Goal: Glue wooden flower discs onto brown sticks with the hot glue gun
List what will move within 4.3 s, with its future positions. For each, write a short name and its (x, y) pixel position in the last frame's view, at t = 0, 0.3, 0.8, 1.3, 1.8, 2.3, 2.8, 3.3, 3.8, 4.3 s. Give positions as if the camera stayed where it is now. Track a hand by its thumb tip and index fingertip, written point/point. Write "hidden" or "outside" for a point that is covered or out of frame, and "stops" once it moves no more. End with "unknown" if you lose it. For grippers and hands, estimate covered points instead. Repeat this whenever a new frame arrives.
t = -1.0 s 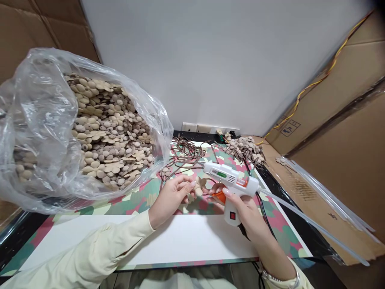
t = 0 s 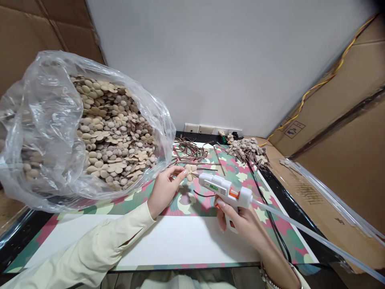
white hot glue gun: (227, 192) (228, 192) (228, 192) (228, 192) (228, 193) (228, 193) (229, 192) (229, 192) (229, 192) (236, 185)
beige flower disc: (191, 172) (191, 172) (191, 172) (191, 171) (190, 171) (190, 169) (191, 172) (189, 172) (189, 171) (173, 152)
left hand: (187, 172)/(188, 172) (188, 172)/(188, 173) (188, 172)/(187, 173) (188, 172)/(187, 172) (187, 171)/(186, 171) (186, 169)/(186, 170) (188, 172)/(188, 174) (187, 170)/(186, 172) (186, 169)/(185, 171) (168, 153)/(169, 153)
right hand: (219, 200)/(217, 210) (220, 201)/(221, 219) (220, 201)/(220, 215) (220, 202)/(223, 218) (220, 202)/(227, 224) (221, 202)/(229, 226) (221, 202)/(224, 218) (220, 201)/(224, 219) (221, 202)/(227, 223) unknown

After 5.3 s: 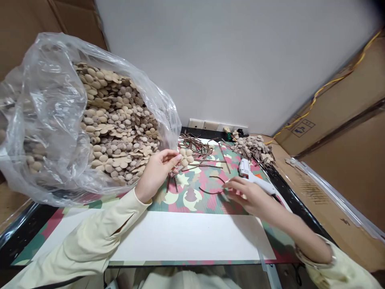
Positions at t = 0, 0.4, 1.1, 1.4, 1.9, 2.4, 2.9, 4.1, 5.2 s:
beige flower disc: (186, 157) (195, 167) (220, 197) (219, 190) (220, 192) (219, 191) (211, 177) (213, 179) (215, 180)
thin brown stick: (219, 191) (215, 184) (210, 200) (208, 199) (213, 203) (214, 199) (226, 173) (220, 198) (220, 190)
left hand: (184, 156)/(183, 156) (196, 167)/(191, 176) (220, 192)/(220, 201) (217, 186)/(218, 190) (221, 188)/(222, 193) (216, 188)/(216, 190) (210, 175)/(207, 176) (211, 185)/(207, 183) (211, 181)/(210, 176)
right hand: (234, 191)/(228, 190) (226, 187)/(228, 191) (223, 189)/(219, 185) (222, 184)/(218, 191) (218, 181)/(218, 186) (219, 185)/(224, 194) (229, 172)/(226, 174) (216, 188)/(219, 176) (226, 191)/(225, 178)

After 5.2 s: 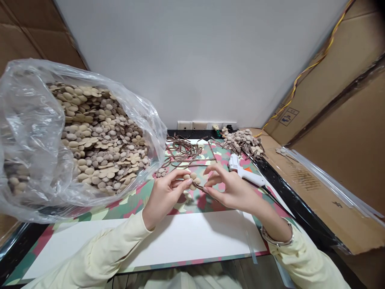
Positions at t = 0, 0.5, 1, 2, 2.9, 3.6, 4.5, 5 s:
beige flower disc: (196, 180) (196, 180) (197, 180) (196, 179) (191, 178) (187, 186) (228, 132) hidden
thin brown stick: (202, 189) (200, 191) (199, 192) (204, 195) hidden (189, 195) hidden hidden
left hand: (192, 181)/(192, 176) (192, 184)/(194, 179) (193, 183)/(193, 178) (191, 182)/(189, 178) (188, 172)/(195, 177) (187, 179)/(193, 179) (173, 172)/(174, 173) (143, 154)/(142, 161)
right hand: (208, 189)/(206, 177) (209, 189)/(207, 177) (205, 185)/(203, 169) (199, 192)/(197, 194) (203, 185)/(193, 180) (192, 188)/(193, 177) (232, 133)/(234, 133) (249, 117)/(252, 118)

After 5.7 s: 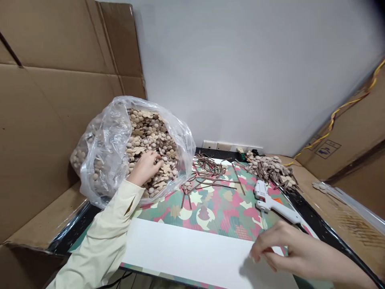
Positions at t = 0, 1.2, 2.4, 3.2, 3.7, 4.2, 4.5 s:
white hot glue gun: (269, 201) (307, 187) (275, 198) (259, 208) (249, 213) stops
beige flower disc: hidden (205, 181) (214, 198) (209, 189) stops
left hand: (160, 161)/(161, 160) (204, 183)/(199, 182) (214, 195)/(213, 195) (206, 187)/(209, 185) stops
right hand: (269, 257)/(254, 270) (282, 195)/(283, 194) (251, 204)/(251, 215) (243, 220)/(239, 216) (241, 228)/(237, 229) (241, 228)/(239, 232) (242, 229)/(250, 242)

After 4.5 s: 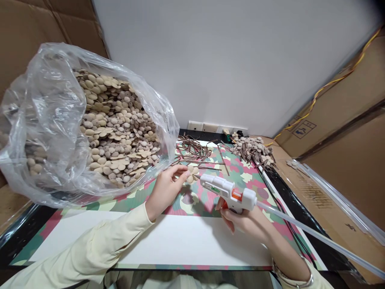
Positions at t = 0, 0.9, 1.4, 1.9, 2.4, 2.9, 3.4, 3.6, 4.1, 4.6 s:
white hot glue gun: (230, 194) (232, 195) (232, 196) (234, 195) (233, 195) (233, 195) (256, 186) (257, 181) (252, 178) (270, 180)
beige flower disc: (192, 173) (193, 172) (192, 170) (192, 172) (192, 171) (190, 169) (188, 165) (187, 165) (188, 170) (183, 162)
thin brown stick: (208, 169) (208, 169) (208, 169) (208, 169) (208, 169) (208, 169) (208, 169) (208, 169) (208, 169) (199, 168)
left hand: (190, 172)/(191, 170) (189, 171)/(191, 168) (189, 169)/(189, 167) (191, 172)/(191, 170) (190, 170)/(190, 168) (189, 168)/(188, 167) (184, 164)/(185, 159) (184, 164)/(185, 157) (189, 169)/(190, 170) (183, 162)/(184, 161)
right hand: (225, 212)/(232, 224) (226, 214)/(225, 221) (228, 215)/(232, 226) (227, 214)/(225, 217) (228, 215)/(226, 219) (230, 216)/(239, 228) (249, 193)/(249, 189) (254, 187)/(255, 179) (256, 189)/(255, 177) (205, 170)/(204, 170)

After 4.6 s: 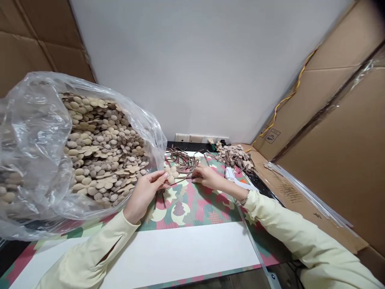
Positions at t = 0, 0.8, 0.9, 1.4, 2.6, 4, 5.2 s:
beige flower disc: (171, 174) (178, 175) (178, 175) (183, 178) (184, 177) (214, 192) (199, 180)
thin brown stick: (188, 178) (201, 177) (202, 180) hidden (208, 185) hidden (212, 195)
left hand: (171, 175)/(173, 173) (176, 176)/(178, 172) (176, 175)/(178, 171) (180, 177)/(182, 174) (183, 177)/(187, 177) (214, 190)/(216, 191) (195, 184)/(200, 180)
right hand: (193, 179)/(193, 179) (205, 181)/(208, 186) (205, 181)/(206, 183) (198, 203)/(191, 214) (205, 178)/(202, 180) (206, 177)/(205, 174) (202, 184)/(211, 177)

